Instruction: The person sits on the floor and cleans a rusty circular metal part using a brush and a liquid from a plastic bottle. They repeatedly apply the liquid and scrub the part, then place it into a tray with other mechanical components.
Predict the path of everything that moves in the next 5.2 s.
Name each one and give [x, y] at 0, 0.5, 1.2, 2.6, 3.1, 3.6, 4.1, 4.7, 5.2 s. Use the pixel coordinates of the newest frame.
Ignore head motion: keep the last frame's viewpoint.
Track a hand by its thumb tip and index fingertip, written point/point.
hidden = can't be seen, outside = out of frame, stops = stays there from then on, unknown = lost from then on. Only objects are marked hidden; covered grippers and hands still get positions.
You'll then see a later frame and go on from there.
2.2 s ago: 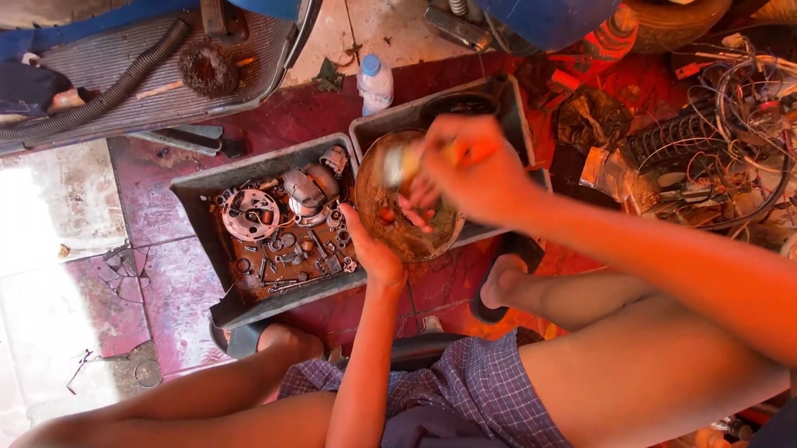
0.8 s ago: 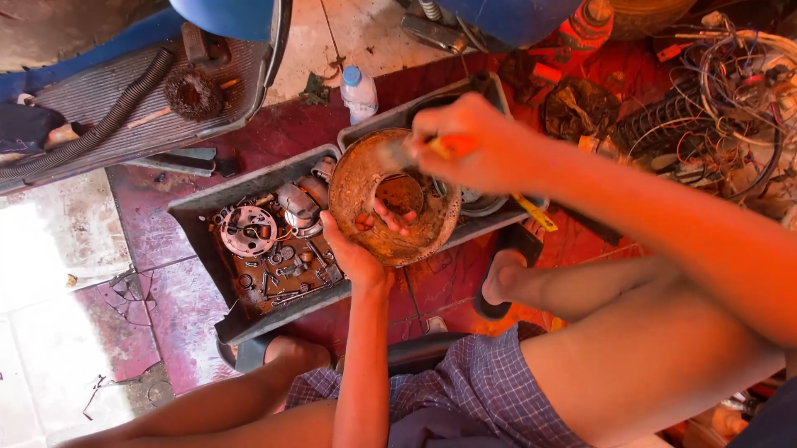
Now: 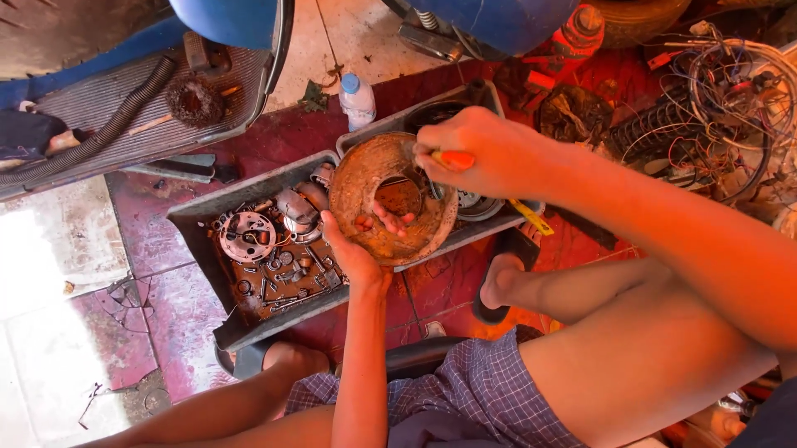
rusty round metal plate: [392, 199] [381, 195] [375, 195] [375, 195] [368, 185] [374, 190] [372, 193] [372, 193] [377, 202]
paintbrush with red-tipped yellow handle: [435, 157] [445, 183] [451, 167] [420, 244] [417, 231] [409, 230] [414, 227] [426, 217] [436, 186]
left hand: [318, 212]/[378, 213] [302, 213]/[365, 209] [297, 218]/[357, 206] [297, 214]/[351, 204] [287, 206]/[336, 200] [298, 199]/[361, 191] [297, 196]/[351, 200] [303, 215]/[354, 214] [299, 206]/[359, 210]
right hand: [429, 152]/[431, 164] [445, 188]/[450, 195] [449, 167]/[449, 176] [415, 249]/[419, 259] [418, 233]/[413, 238] [401, 234]/[403, 226] [418, 234]/[423, 223] [417, 220]/[418, 219] [430, 190]/[430, 198]

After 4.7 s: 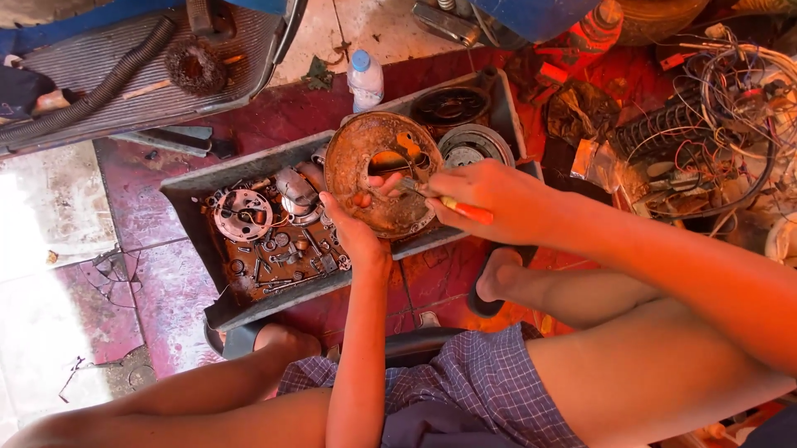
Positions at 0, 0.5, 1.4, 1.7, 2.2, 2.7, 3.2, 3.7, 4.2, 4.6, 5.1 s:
rusty round metal plate: [385, 174] [389, 183] [421, 193] [409, 187] [404, 191] [396, 188] [387, 180] [381, 178] [385, 172] [386, 170] [401, 177]
paintbrush with red-tipped yellow handle: [443, 200] [455, 169] [466, 130] [480, 138] [489, 152] [460, 206] [460, 189] [436, 212] [441, 223] [430, 218] [423, 241]
left hand: [313, 192]/[365, 195] [310, 183]/[370, 190] [341, 180]/[403, 195] [331, 179]/[380, 196] [319, 185]/[381, 197] [323, 184]/[374, 191] [317, 189]/[365, 184] [315, 203]/[360, 188] [321, 202]/[371, 182] [316, 198]/[370, 181] [326, 186]/[374, 176]
right hand: [434, 202]/[435, 202] [448, 173]/[449, 181] [459, 135]/[463, 145] [470, 142]/[467, 151] [481, 153]/[476, 160] [461, 209]/[458, 218] [460, 184]/[462, 196] [435, 216]/[431, 222] [440, 225]/[432, 231] [428, 227]/[421, 232] [420, 248]/[422, 250]

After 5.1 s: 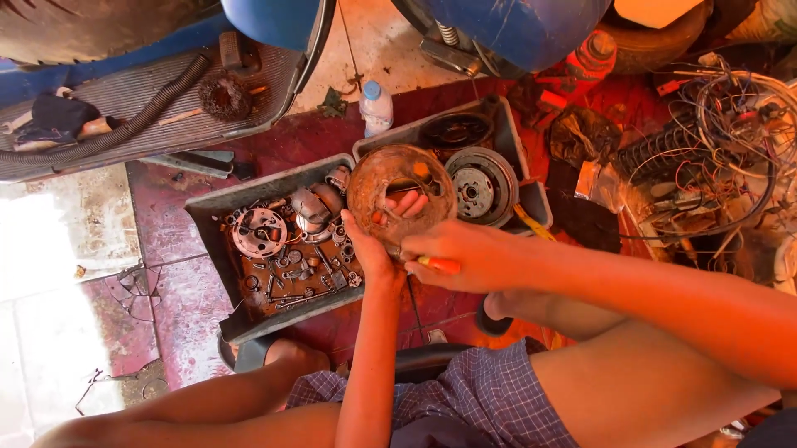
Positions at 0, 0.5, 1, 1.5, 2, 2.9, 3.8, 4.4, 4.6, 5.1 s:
rusty round metal plate: [401, 198] [408, 201] [418, 223] [428, 229] [424, 222] [405, 213] [389, 202] [398, 214] [408, 217] [404, 209]
paintbrush with red-tipped yellow handle: [422, 259] [412, 249] [424, 188] [421, 227] [438, 213] [434, 207] [439, 174] [428, 189] [409, 241] [426, 214]
left hand: [330, 208]/[375, 198] [350, 203]/[397, 201] [348, 208]/[412, 216] [356, 202]/[401, 208] [363, 202]/[405, 202] [342, 228]/[384, 198] [319, 242]/[383, 209] [339, 217]/[377, 190] [337, 220]/[366, 204] [338, 214]/[379, 199]
right hand: [420, 266]/[422, 268] [409, 253]/[413, 262] [420, 194]/[420, 196] [406, 237]/[404, 238] [422, 221]/[423, 232] [407, 211]/[416, 223] [426, 177]/[436, 184] [409, 193]/[422, 198] [403, 270]/[411, 251] [400, 221]/[424, 224]

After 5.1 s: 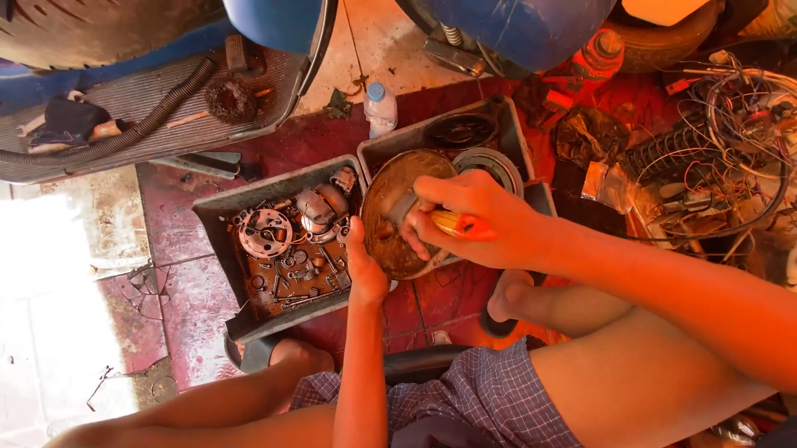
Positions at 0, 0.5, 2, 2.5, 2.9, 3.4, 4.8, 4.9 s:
rusty round metal plate: [412, 213] [398, 209] [376, 198] [439, 190] [447, 186] [434, 201] [444, 227] [446, 227]
paintbrush with red-tipped yellow handle: [436, 219] [472, 151] [471, 194] [528, 150] [531, 169] [524, 174] [441, 242] [432, 267]
left hand: [347, 217]/[387, 203] [337, 221]/[384, 197] [309, 220]/[369, 203] [477, 233]/[454, 198] [476, 253]/[456, 206] [340, 203]/[387, 190] [383, 204]/[399, 206] [386, 203]/[413, 209]
right hand: [410, 226]/[433, 229] [461, 146]/[469, 153] [457, 200]/[457, 203] [501, 143]/[497, 168] [485, 163]/[492, 173] [479, 173]/[489, 184] [427, 251]/[424, 238] [422, 270]/[413, 266]

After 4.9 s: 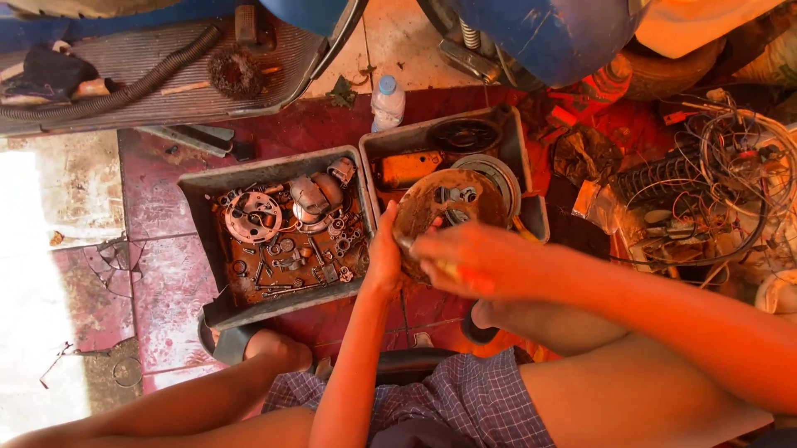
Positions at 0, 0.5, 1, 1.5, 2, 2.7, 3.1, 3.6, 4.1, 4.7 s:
rusty round metal plate: [451, 224] [447, 224] [443, 228] [434, 229] [428, 225] [420, 224] [417, 223] [418, 215] [428, 218] [441, 217]
paintbrush with red-tipped yellow handle: [442, 264] [463, 237] [463, 226] [448, 224] [449, 229] [445, 234] [444, 235] [453, 240] [447, 247] [449, 274]
left hand: [394, 192]/[418, 202] [379, 203]/[380, 200] [381, 208]/[379, 202] [366, 198]/[385, 200] [357, 195]/[387, 200] [353, 195]/[389, 198] [349, 197]/[385, 196] [341, 204]/[371, 202] [357, 198]/[397, 206] [370, 197]/[407, 202]
right hand: [431, 266]/[422, 261] [446, 241]/[446, 243] [452, 231]/[442, 233] [452, 190]/[441, 222] [452, 224]/[442, 227] [452, 253]/[442, 234] [440, 245]/[437, 235] [444, 244]/[439, 252] [447, 257]/[438, 264] [451, 269]/[449, 272]

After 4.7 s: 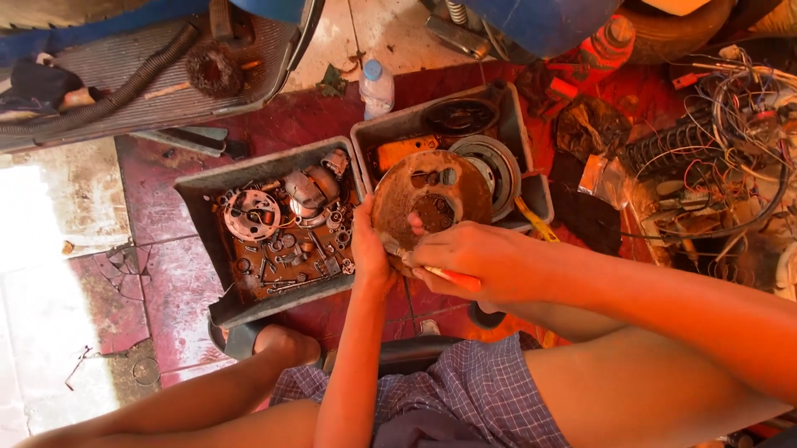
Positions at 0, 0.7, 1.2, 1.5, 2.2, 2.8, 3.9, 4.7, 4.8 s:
rusty round metal plate: [431, 209] [416, 209] [413, 206] [407, 210] [397, 221] [396, 226] [393, 208] [371, 197] [375, 200]
paintbrush with red-tipped yellow handle: [431, 268] [466, 168] [477, 171] [478, 198] [469, 256] [460, 277] [448, 282] [465, 206] [459, 241]
left hand: [357, 196]/[395, 197] [343, 200]/[396, 208] [346, 197]/[375, 194] [338, 199]/[365, 191] [328, 199]/[360, 196] [335, 186]/[340, 201] [318, 202]/[356, 204] [301, 233]/[313, 200] [300, 232]/[322, 198]
right hand: [432, 262]/[431, 266] [457, 177]/[459, 183] [468, 172]/[478, 176] [482, 207]/[487, 202] [468, 271]/[463, 259] [464, 285]/[457, 277] [447, 289]/[451, 288] [453, 207]/[464, 209] [451, 249]/[459, 249]

